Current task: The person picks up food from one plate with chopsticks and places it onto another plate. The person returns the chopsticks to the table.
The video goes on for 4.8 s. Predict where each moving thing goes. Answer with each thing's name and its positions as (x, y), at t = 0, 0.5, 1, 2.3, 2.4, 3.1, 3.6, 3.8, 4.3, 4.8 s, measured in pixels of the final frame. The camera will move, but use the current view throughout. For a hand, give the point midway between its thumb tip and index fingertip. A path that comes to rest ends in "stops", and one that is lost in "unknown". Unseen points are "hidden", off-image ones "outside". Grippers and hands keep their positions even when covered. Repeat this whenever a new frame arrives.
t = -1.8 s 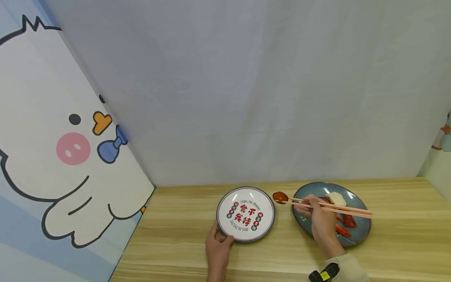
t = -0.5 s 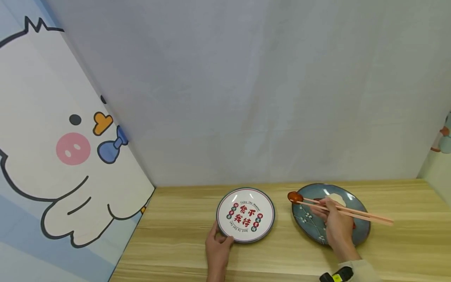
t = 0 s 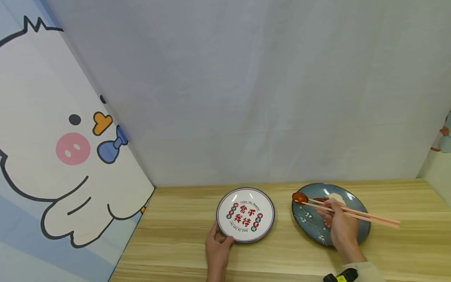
pair of pink wooden chopsticks: (350, 212) (358, 214) (367, 217) (374, 221) stops
round brown mushroom: (300, 198) (307, 198) (313, 201) (322, 203) (322, 203) (320, 203) (315, 211) stops
right hand: (319, 195) (327, 196) (334, 197) (339, 198) (339, 198) (335, 199) stops

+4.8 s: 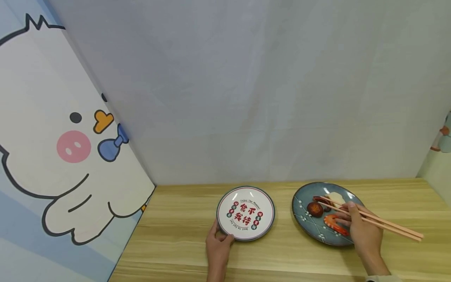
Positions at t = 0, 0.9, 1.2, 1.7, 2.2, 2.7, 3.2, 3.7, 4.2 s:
pair of pink wooden chopsticks: (371, 219) (356, 222) (352, 223) (343, 226) (335, 231) (328, 234) (320, 235) (316, 238) (313, 240)
right hand: (335, 198) (319, 202) (316, 203) (309, 207) (301, 210) (293, 216) (290, 220) (287, 222) (285, 224)

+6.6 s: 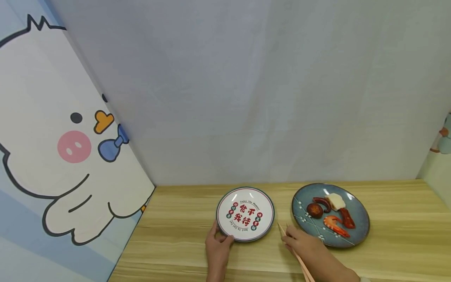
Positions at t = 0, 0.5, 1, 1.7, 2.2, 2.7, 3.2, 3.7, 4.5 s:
pair of pink wooden chopsticks: (297, 254) (294, 255) (292, 255) (289, 255) (288, 255) (287, 256) stops
right hand: (280, 240) (275, 249) (277, 255) (277, 254) (274, 256) (274, 260) (275, 267) (276, 267) (274, 270)

